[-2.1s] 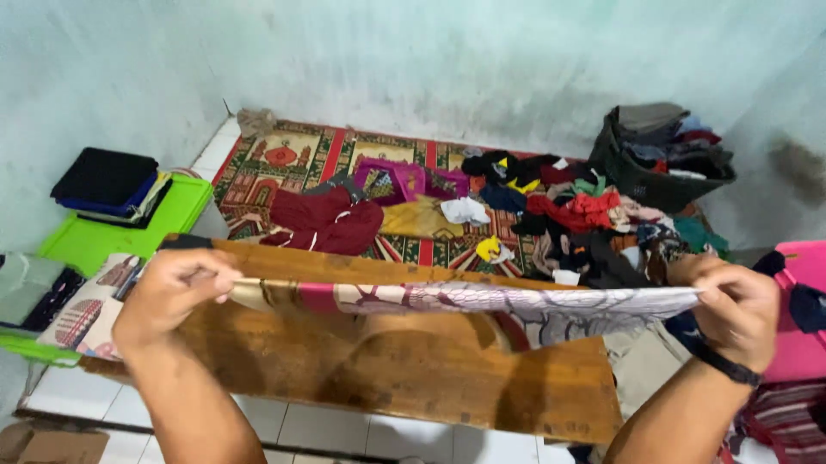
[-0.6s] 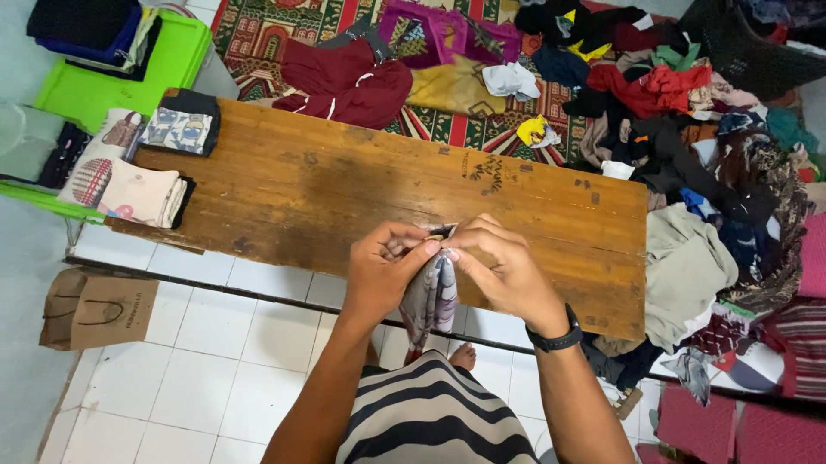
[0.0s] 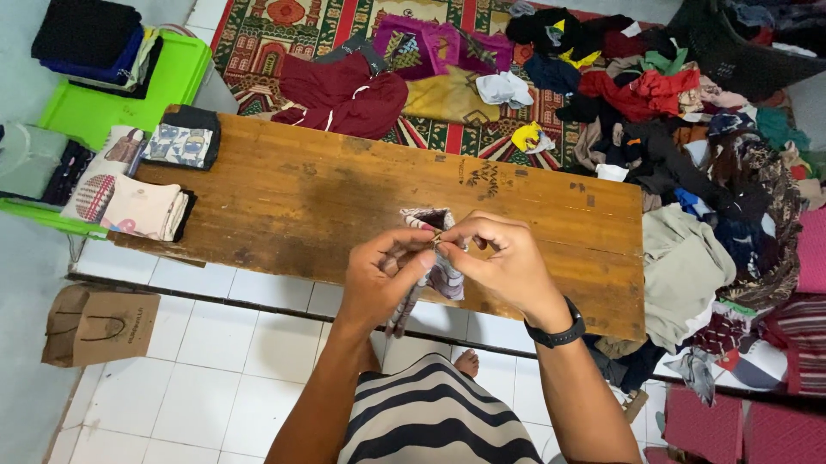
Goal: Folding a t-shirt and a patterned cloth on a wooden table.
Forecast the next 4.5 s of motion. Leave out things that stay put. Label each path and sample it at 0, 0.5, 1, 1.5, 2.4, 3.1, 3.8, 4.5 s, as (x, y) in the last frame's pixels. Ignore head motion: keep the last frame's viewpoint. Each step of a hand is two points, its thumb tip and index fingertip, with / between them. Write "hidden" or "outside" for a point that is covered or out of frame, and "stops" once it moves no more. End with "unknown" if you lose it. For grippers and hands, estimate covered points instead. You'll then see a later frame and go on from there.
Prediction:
pink and white patterned cloth: (430, 264) (439, 269) (403, 259) (398, 228) (321, 265) (344, 215) (419, 133) (414, 132)
left hand: (430, 258)/(430, 236) (427, 251)/(412, 247) (334, 225)/(350, 211) (331, 201)/(345, 190) (328, 193)/(341, 182) (257, 163)/(266, 150) (343, 102)/(339, 78) (341, 100)/(336, 98)
right hand: (444, 252)/(445, 242) (444, 276)/(458, 258) (475, 268)/(487, 253) (504, 221)/(511, 212) (354, 234)/(358, 203) (439, 186)/(451, 182) (526, 101)/(533, 90) (524, 88)/(527, 83)

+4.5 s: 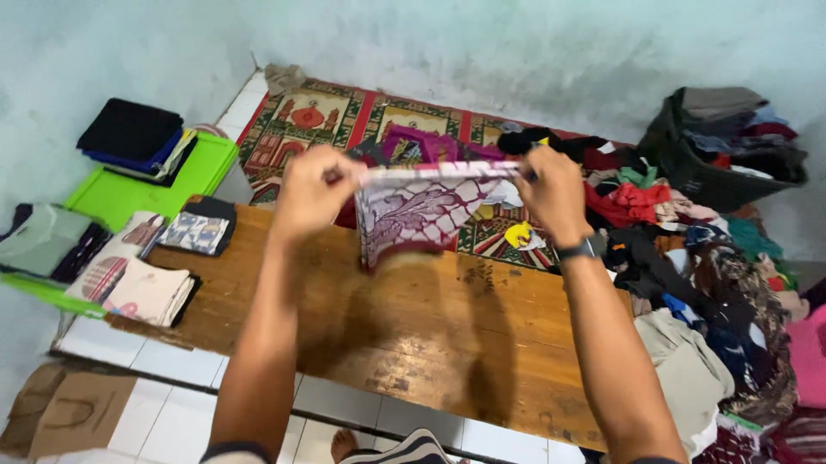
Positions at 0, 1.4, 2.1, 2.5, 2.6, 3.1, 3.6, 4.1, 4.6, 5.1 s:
pink and white patterned cloth: (426, 209) (462, 305) (461, 303) (462, 304) (462, 301) stops
left hand: (365, 180)/(360, 178) (371, 326)/(363, 329) (369, 332)/(364, 332) (370, 317)/(363, 329) (374, 311)/(365, 321) (361, 326)/(365, 329) (367, 340)/(361, 339) (379, 310)/(362, 305) (387, 267)/(373, 258) (385, 254)/(380, 245)
right hand: (524, 177)/(527, 174) (513, 359)/(530, 340) stops

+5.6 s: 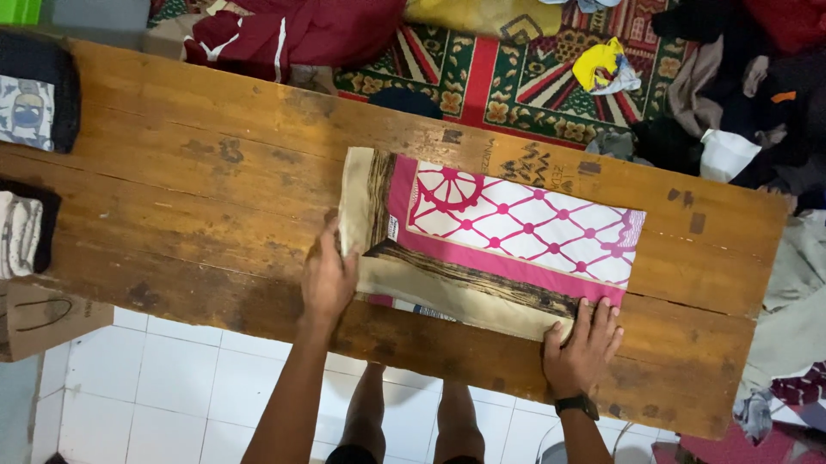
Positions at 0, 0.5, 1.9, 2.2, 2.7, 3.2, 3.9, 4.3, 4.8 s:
left hand: (353, 241)/(326, 218) (339, 280)/(330, 283) (340, 283)/(333, 280) (412, 294)/(412, 261) (441, 277)/(425, 232) (396, 197)/(362, 151) (393, 216)/(357, 180) (384, 281)/(366, 240) (398, 199)/(380, 160)
right hand: (559, 323)/(586, 299) (561, 326)/(587, 300) (561, 322)/(590, 295) (515, 310)/(547, 281) (508, 280)/(543, 247) (511, 271)/(546, 245) (516, 269)/(556, 242) (567, 305)/(605, 281) (587, 242)/(608, 211)

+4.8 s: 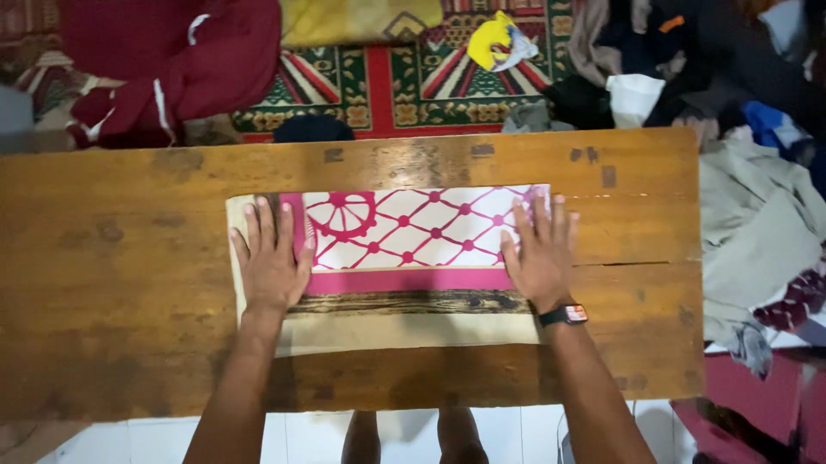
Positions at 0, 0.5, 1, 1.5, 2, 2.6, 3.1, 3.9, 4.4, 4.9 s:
pink and white patterned cloth: (394, 268) (394, 268) (391, 274) (343, 268) (338, 278) (338, 289) (301, 292) (234, 268) (224, 250) (265, 306)
left hand: (308, 239)/(281, 205) (283, 234)/(267, 207) (298, 310)/(270, 272) (353, 352)/(336, 309) (401, 420)/(377, 383) (432, 402)/(434, 389) (416, 409)/(415, 394) (243, 284)/(250, 283) (209, 254)/(226, 263) (233, 288)/(246, 288)
right hand: (504, 234)/(517, 198) (507, 233)/(523, 200) (517, 243)/(542, 219) (489, 272)/(509, 245) (511, 320)/(517, 281) (527, 361)/(503, 331) (447, 320)/(443, 309) (285, 187)/(290, 184) (282, 162)/(285, 163) (352, 226)/(358, 227)

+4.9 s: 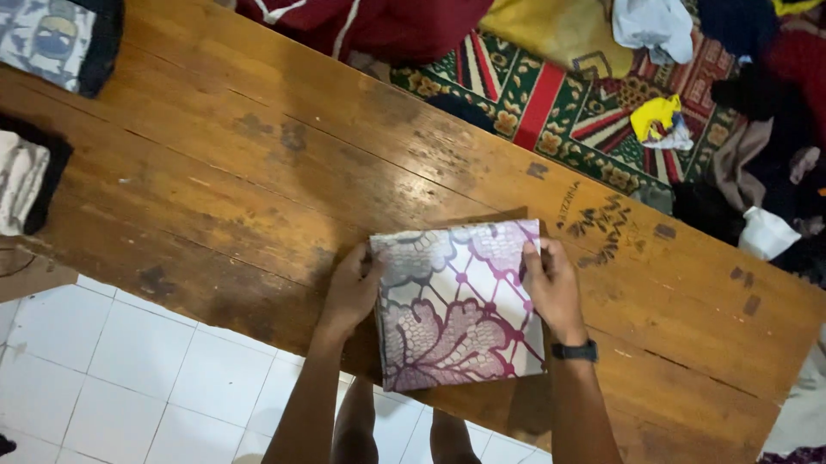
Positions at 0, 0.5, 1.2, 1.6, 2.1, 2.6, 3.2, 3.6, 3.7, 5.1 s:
pink and white patterned cloth: (460, 304) (455, 301) (450, 300) (452, 303) (459, 290) (500, 250) (468, 307) (468, 313) (467, 317) (466, 305)
left hand: (385, 256)/(385, 257) (375, 251)/(370, 252) (395, 309)/(369, 282) (403, 327)/(379, 315) (392, 303)/(380, 288) (406, 295)/(374, 248) (400, 341)/(378, 320) (403, 347)/(380, 321) (403, 347)/(380, 320) (436, 302)/(438, 279)
right hand: (528, 250)/(525, 251) (521, 250)/(522, 253) (514, 294)/(538, 265) (513, 307)/(518, 307) (534, 297)/(543, 279) (604, 300)/(618, 276) (544, 342)/(560, 314) (544, 343)/(559, 308) (542, 342)/(559, 307) (539, 282)/(542, 273)

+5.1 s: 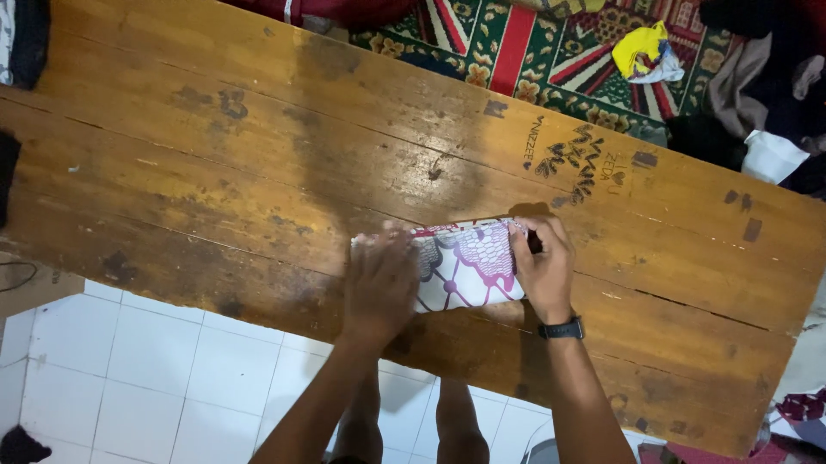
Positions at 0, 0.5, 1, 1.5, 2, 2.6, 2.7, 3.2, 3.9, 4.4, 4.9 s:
pink and white patterned cloth: (441, 267) (436, 274) (423, 265) (488, 290) outside outside outside outside outside outside outside
left hand: (407, 266)/(407, 243) (428, 282)/(411, 235) (385, 250)/(371, 220) (459, 342)/(451, 334) outside outside outside outside outside outside outside
right hand: (514, 234)/(518, 224) (439, 294)/(438, 250) (477, 259)/(484, 210) (483, 285)/(464, 274) outside/(480, 346) (221, 430)/outside (58, 435)/outside outside outside outside outside

